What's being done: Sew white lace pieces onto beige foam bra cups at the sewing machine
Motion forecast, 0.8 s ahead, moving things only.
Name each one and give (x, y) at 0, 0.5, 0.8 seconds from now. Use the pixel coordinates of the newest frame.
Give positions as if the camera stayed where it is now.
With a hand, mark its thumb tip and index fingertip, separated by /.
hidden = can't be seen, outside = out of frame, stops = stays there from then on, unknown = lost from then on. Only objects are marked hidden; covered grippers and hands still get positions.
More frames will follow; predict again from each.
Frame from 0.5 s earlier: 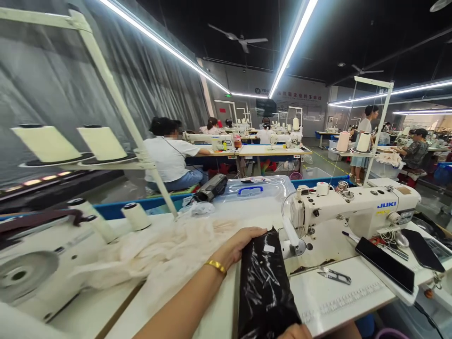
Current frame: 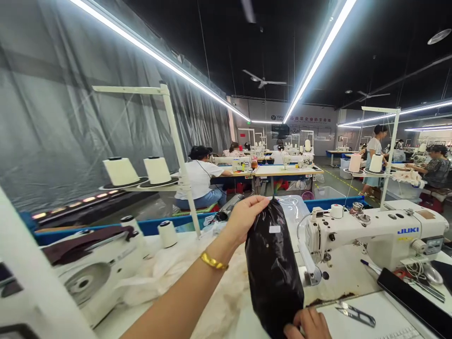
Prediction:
black plastic bag: (281, 296) (281, 262) (285, 304)

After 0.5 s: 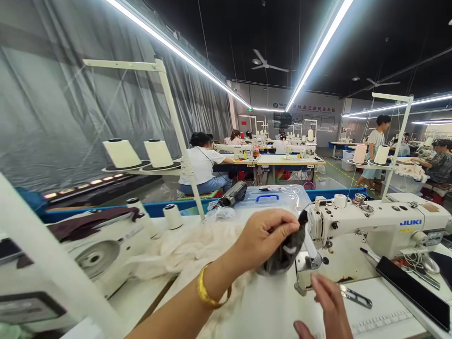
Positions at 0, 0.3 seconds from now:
black plastic bag: (284, 247) (287, 286)
left hand: (301, 231)/(302, 240) outside/(284, 264)
right hand: (300, 315)/(313, 278) (305, 304)/(296, 299)

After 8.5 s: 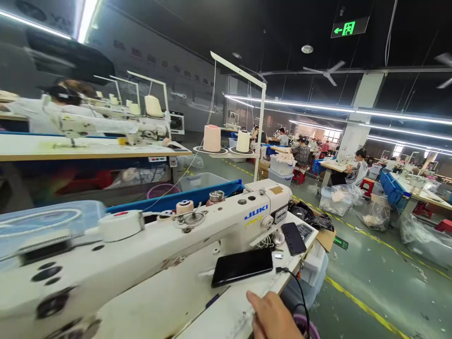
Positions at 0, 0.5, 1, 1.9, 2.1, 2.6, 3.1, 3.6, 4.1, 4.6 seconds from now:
right hand: (254, 330)/(244, 304) outside outside unknown

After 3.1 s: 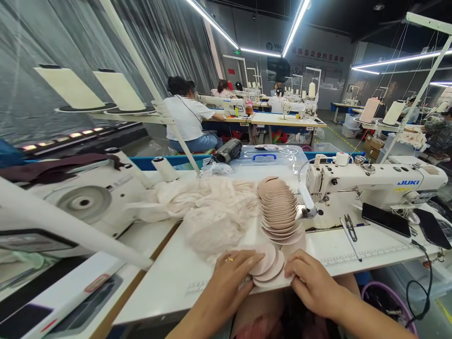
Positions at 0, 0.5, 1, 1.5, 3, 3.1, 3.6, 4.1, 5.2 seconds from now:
large stack of beige foam cups: (279, 210) (279, 210) (279, 210) (279, 210) (274, 205) (274, 205) (274, 200) stops
small stack of beige foam cups: hidden hidden hidden hidden hidden hidden (271, 229) (260, 251) (229, 254)
small stack of beige foam cups: hidden hidden hidden hidden hidden hidden (285, 233) (301, 251) (317, 244)
single beige foam cup: (263, 259) (240, 266) (228, 246) (228, 246) (228, 246) (228, 246) (228, 246) (228, 246) hidden
single beige foam cup: (276, 271) (304, 270) (303, 255) (295, 262) hidden hidden hidden hidden hidden
left hand: (248, 275)/(266, 259) (231, 253)/(235, 245) (279, 262)/(294, 261) (277, 279)/(292, 276) (256, 223)/(259, 224) (257, 222)/(259, 223) (258, 224)/(262, 232) (238, 256)/(237, 259) (217, 273)/(223, 243)
right hand: (296, 276)/(282, 280) (322, 266)/(315, 267) (323, 249)/(313, 249) (315, 256)/(301, 253) (296, 226)/(289, 222) (296, 225)/(290, 222) (299, 226)/(293, 230) (321, 248)/(321, 253) (334, 242)/(325, 233)

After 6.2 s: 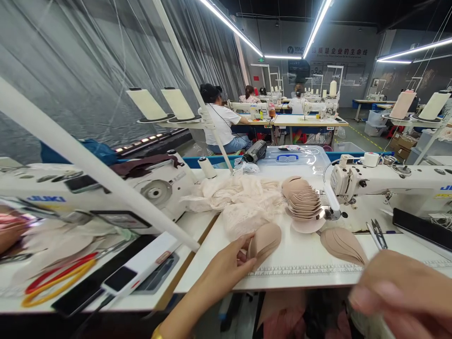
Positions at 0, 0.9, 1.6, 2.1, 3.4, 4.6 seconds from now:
small stack of beige foam cups: (264, 243) (264, 231) (257, 231) (285, 250) (286, 233) (286, 233)
single beige foam cup: hidden (259, 254) (283, 253) hidden hidden hidden
left hand: (253, 258)/(256, 236) (247, 238)/(251, 233) (243, 237)/(245, 223) (267, 264)/(273, 245) (288, 240)/(288, 243) (286, 207)/(284, 215)
right hand: (364, 320)/(347, 286) (271, 267)/(265, 249) (302, 260)/(294, 246) (309, 265)/(301, 258) (321, 253)/(317, 255) (319, 220)/(311, 198)

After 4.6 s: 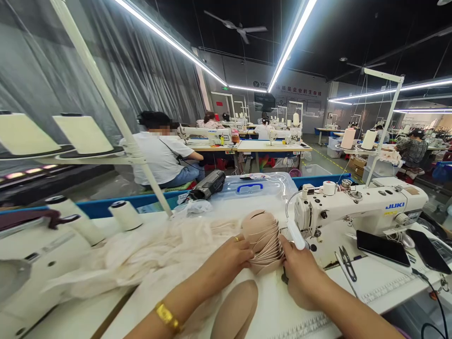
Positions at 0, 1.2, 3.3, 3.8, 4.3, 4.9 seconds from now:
black thread snips: (347, 263) (347, 263) (347, 263) (351, 257) (348, 252) (351, 256)
white marking pen: (346, 275) (346, 275) (346, 275) (346, 275) (346, 275) (338, 279)
large stack of beige foam cups: (263, 240) (263, 227) stops
small stack of beige foam cups: hidden hidden (305, 282) (309, 280) (313, 278) (319, 282)
left hand: (247, 257)/(245, 270) (227, 281)/(238, 288) unknown
right hand: (290, 263)/(279, 237) (295, 275)/(290, 286) (320, 279)/(316, 262) (350, 250)/(345, 247) (345, 273)/(341, 264) (353, 276)/(338, 268)

